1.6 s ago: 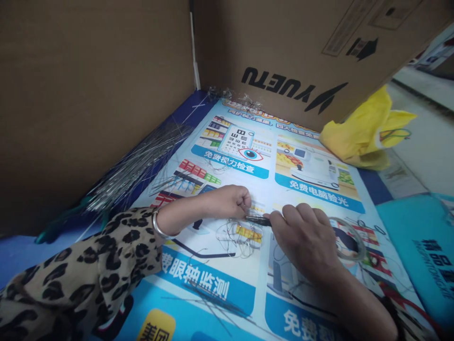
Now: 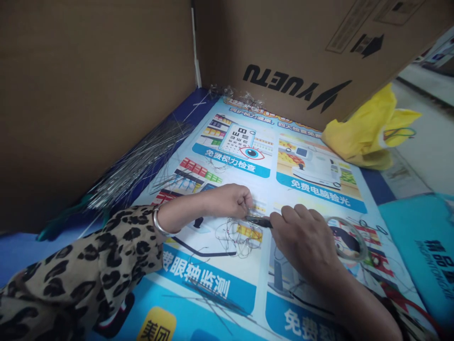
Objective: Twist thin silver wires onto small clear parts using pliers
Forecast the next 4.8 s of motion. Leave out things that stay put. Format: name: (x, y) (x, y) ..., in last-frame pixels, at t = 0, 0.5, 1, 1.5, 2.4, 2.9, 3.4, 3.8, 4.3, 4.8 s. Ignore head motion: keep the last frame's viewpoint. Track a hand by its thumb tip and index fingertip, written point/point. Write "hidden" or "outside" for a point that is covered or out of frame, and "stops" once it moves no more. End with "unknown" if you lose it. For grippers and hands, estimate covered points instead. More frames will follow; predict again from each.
right hand: (280, 223)/(279, 229) (279, 223)/(279, 230) (279, 223)/(280, 230) (279, 224)/(278, 231) (270, 228)/(277, 231) (278, 223)/(279, 230) (279, 223)/(278, 229) (277, 225)/(278, 230) (271, 230)/(278, 235) (279, 222)/(285, 227)

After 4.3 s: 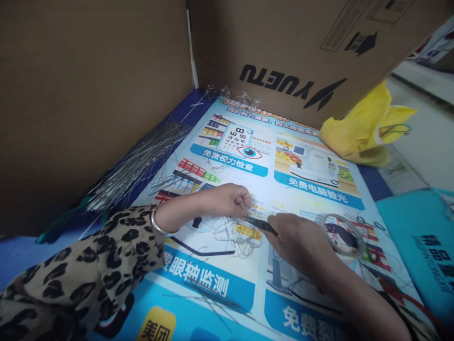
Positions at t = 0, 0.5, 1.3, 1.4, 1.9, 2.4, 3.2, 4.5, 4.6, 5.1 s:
dark metal pliers: (265, 225) (270, 219) (268, 231) (268, 234) (271, 221) (264, 222) (264, 218) stops
right hand: (269, 228)/(276, 233) (277, 220)/(283, 225) (261, 236)/(281, 250) (264, 239)/(280, 249) (276, 225)/(285, 229) (277, 226)/(277, 231) (280, 220)/(278, 225) (278, 221)/(276, 225) stops

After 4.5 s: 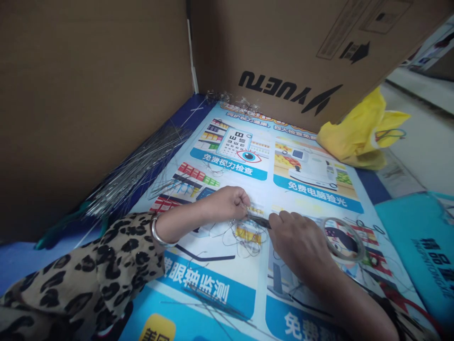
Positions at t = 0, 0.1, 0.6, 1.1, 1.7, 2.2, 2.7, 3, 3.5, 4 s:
dark metal pliers: (264, 223) (264, 222) (264, 222) (266, 223) (274, 218) (273, 219) (271, 225) (271, 226) (267, 224) (265, 225)
right hand: (278, 225)/(276, 230) (278, 225)/(276, 229) (277, 227)/(276, 230) (270, 226)/(276, 230) (279, 221)/(284, 225) (279, 222)/(283, 225) (282, 227)/(283, 232) (287, 229)/(286, 236) (288, 224)/(284, 232) (286, 223)/(281, 231)

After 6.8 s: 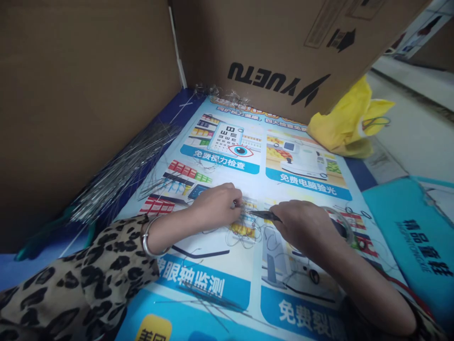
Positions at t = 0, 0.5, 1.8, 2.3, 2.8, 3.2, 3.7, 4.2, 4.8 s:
left hand: (238, 209)/(239, 208) (238, 209)/(238, 209) (241, 213)/(254, 209) (241, 213)/(252, 209) (242, 211)/(250, 208) (244, 210)/(249, 204) (244, 208)/(248, 203) (245, 205)/(247, 202) (246, 204)/(247, 200)
right hand: (278, 216)/(280, 222) (279, 215)/(280, 222) (275, 213)/(278, 220) (273, 213)/(276, 219) (275, 212)/(276, 217) (278, 210)/(278, 212) stops

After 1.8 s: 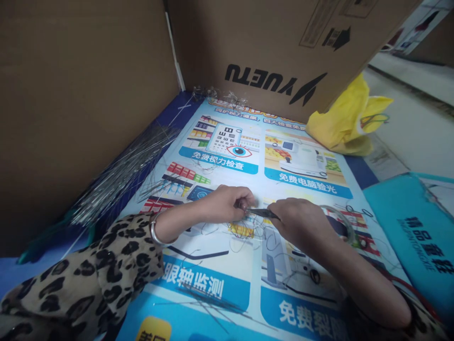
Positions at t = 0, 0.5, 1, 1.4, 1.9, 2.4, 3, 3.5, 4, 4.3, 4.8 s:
left hand: (239, 213)/(252, 209) (239, 213)/(250, 209) (240, 211)/(249, 208) (242, 210)/(247, 205) (242, 208)/(246, 203) (244, 205)/(245, 202) (244, 205)/(245, 200) (243, 205)/(244, 201) (243, 207)/(245, 202) (245, 206)/(246, 202) (246, 204)/(246, 200)
right hand: (274, 213)/(277, 219) (272, 213)/(275, 219) (273, 212)/(275, 217) (277, 210)/(277, 212) (279, 209)/(276, 215) (280, 211)/(277, 214) stops

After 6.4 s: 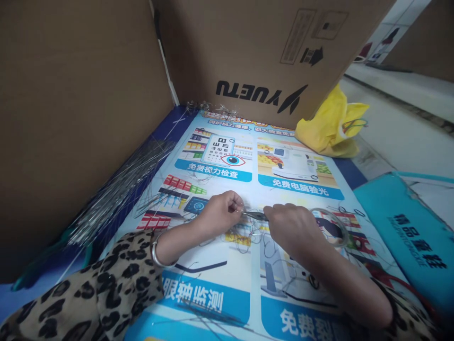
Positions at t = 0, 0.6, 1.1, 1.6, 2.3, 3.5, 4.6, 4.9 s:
dark metal pliers: (260, 216) (260, 216) (270, 204) (262, 213) stops
right hand: (277, 218)/(273, 221) (271, 218)/(266, 214) (262, 208)/(268, 199) (270, 213)/(265, 203) (271, 213)/(268, 212) (274, 216)/(270, 217) (278, 216)/(276, 221) (275, 215)/(274, 219)

